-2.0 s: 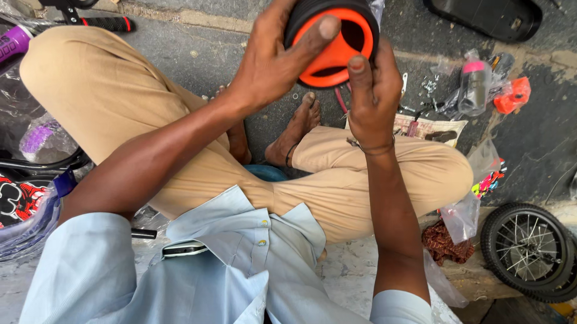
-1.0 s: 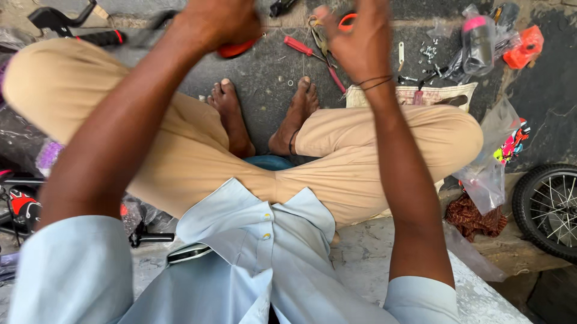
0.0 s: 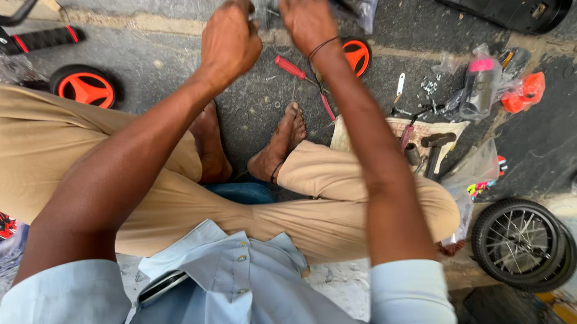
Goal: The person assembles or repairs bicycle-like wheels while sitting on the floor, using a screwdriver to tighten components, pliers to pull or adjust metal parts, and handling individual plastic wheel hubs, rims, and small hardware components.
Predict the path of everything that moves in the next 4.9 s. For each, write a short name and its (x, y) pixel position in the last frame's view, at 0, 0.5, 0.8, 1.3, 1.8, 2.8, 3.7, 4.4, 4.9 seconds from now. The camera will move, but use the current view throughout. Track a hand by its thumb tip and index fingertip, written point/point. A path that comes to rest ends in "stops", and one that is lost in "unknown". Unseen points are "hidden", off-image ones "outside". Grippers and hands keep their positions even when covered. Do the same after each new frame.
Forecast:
black plastic training wheel: (354, 58) (354, 58) (352, 46) (353, 56) (350, 81) (338, 171) (205, 219) (225, 214) (221, 213)
orange three-spoke hub cap: (355, 58) (355, 58) (354, 43) (353, 52) hidden hidden hidden hidden hidden
black bent metal bracket: hidden hidden (229, 96) (233, 22) (231, 71) stops
steel punch tool: hidden hidden hidden hidden hidden hidden (334, 150) (356, 178) (373, 198)
right hand: (294, 21)/(285, 10) (361, 24)/(382, 19) (338, 52)/(376, 32) (336, 56)/(378, 35) (450, 114)/(471, 117) (416, 169)/(418, 167) (329, 147)/(380, 138) (342, 165)/(415, 177) (354, 195)/(413, 208)

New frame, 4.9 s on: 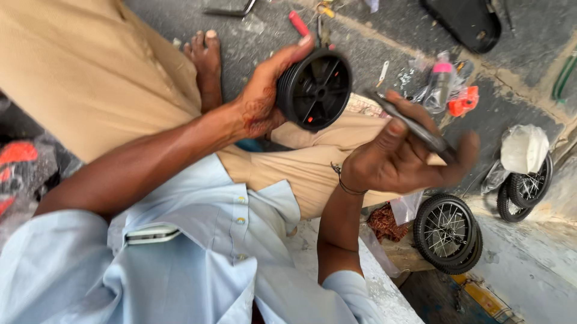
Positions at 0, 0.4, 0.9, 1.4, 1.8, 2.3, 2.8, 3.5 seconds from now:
black plastic training wheel: (315, 89) (312, 88) (315, 83) (326, 83) (321, 87) (334, 63) (391, 51) (379, 68)
orange three-spoke hub cap: hidden hidden hidden hidden hidden hidden (375, 53) (361, 66)
steel punch tool: (415, 129) (342, 134) (334, 134) (365, 154) (334, 109) (429, 115) hidden hidden
left hand: (302, 39)/(331, 51) (297, 49)/(335, 43) (299, 51)/(333, 28) (306, 40)/(340, 56) (306, 47)/(339, 48) (323, 22)/(333, 23) (352, 72)/(377, 40) (359, 86)/(368, 57)
right hand: (396, 126)/(453, 138) (336, 126)/(374, 126) (330, 130)/(364, 130) (318, 114)/(325, 104) (339, 112)/(370, 111) (390, 97)/(453, 54) (368, 98)/(401, 17) (364, 113)/(394, 29)

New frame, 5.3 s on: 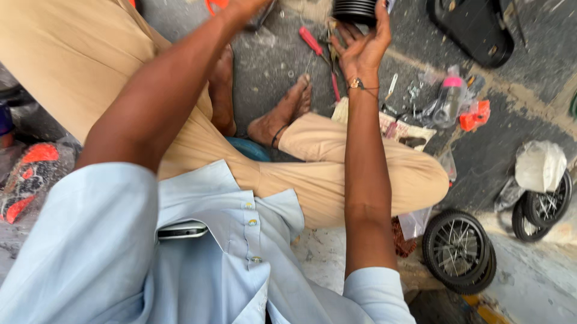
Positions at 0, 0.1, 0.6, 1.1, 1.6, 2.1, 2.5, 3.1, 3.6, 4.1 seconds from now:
black plastic training wheel: (357, 9) (344, 1) outside outside outside (432, 3) (405, 0) outside (371, 29) (373, 35)
black bent metal bracket: (265, 15) (265, 15) (265, 15) outside (343, 17) (362, 102) (295, 62) (278, 87) (258, 106) (256, 109)
right hand: (383, 12)/(372, 7) (381, 0)/outside outside/(300, 1) outside (337, 36)/(355, 5) (411, 50)/(393, 37) (352, 36)/(348, 37) (320, 56)/(322, 56) (393, 38)/(401, 35) (378, 54)/(385, 48)

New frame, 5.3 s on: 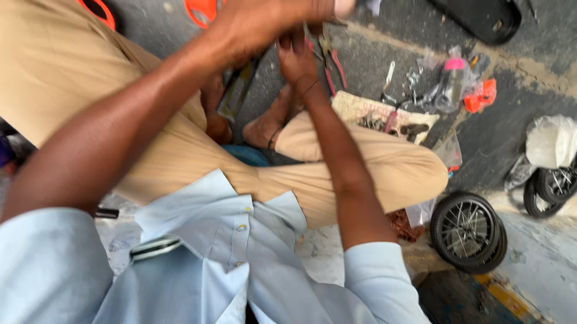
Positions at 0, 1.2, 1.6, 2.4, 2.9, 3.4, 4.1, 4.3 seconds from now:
black plastic training wheel: hidden (343, 38) (343, 46) (328, 28) (319, 11) (322, 40) (323, 65) (319, 56)
black bent metal bracket: (238, 88) (218, 112) (210, 118) (228, 87) (240, 69) hidden hidden hidden
pink-handled pliers: (332, 63) (332, 63) (332, 63) (332, 63) (368, 37) (451, 143) (446, 131) (447, 137)
small metal nut: hidden (409, 30) (365, 44) (342, 22) outside (325, 39) (321, 67) (318, 59)
left hand: (327, 10)/(318, 26) (339, 77)/(324, 37) (334, 101)/(316, 43) (312, 6)/(313, 22) outside (315, 23)/(316, 19) (314, 54)/(313, 61) (312, 49)/(307, 56)
right hand: (286, 54)/(281, 39) (407, 39)/(420, 30) (363, 50)/(374, 47) (350, 28)/(359, 21) (344, 67)/(341, 66) (365, 108)/(378, 104) (359, 81)/(374, 79) (374, 95)/(372, 93)

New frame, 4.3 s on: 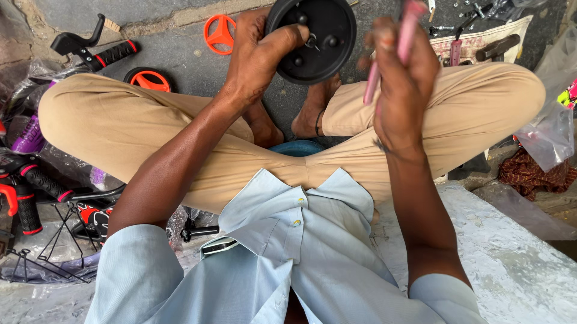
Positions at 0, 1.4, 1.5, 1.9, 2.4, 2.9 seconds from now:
black plastic training wheel: (311, 38) (300, 42) (296, 41) (307, 41) (321, 55) (323, 57)
pink-handled pliers: (393, 50) (355, 84) (355, 85) (380, 96) (390, 54) (387, 51)
small metal nut: (311, 40) hidden hidden hidden (322, 55) (321, 60)
left hand: (299, 36)/(303, 43) (300, 29)/(292, 16) (295, 23)/(283, 18) (300, 28)/(294, 22) (308, 58)/(314, 38) (311, 47)/(317, 52)
right hand: (377, 43)/(379, 42) (342, 122)/(347, 95) (349, 121)/(355, 93) (352, 108)/(347, 108) (359, 56)/(371, 36) (354, 47)/(364, 33)

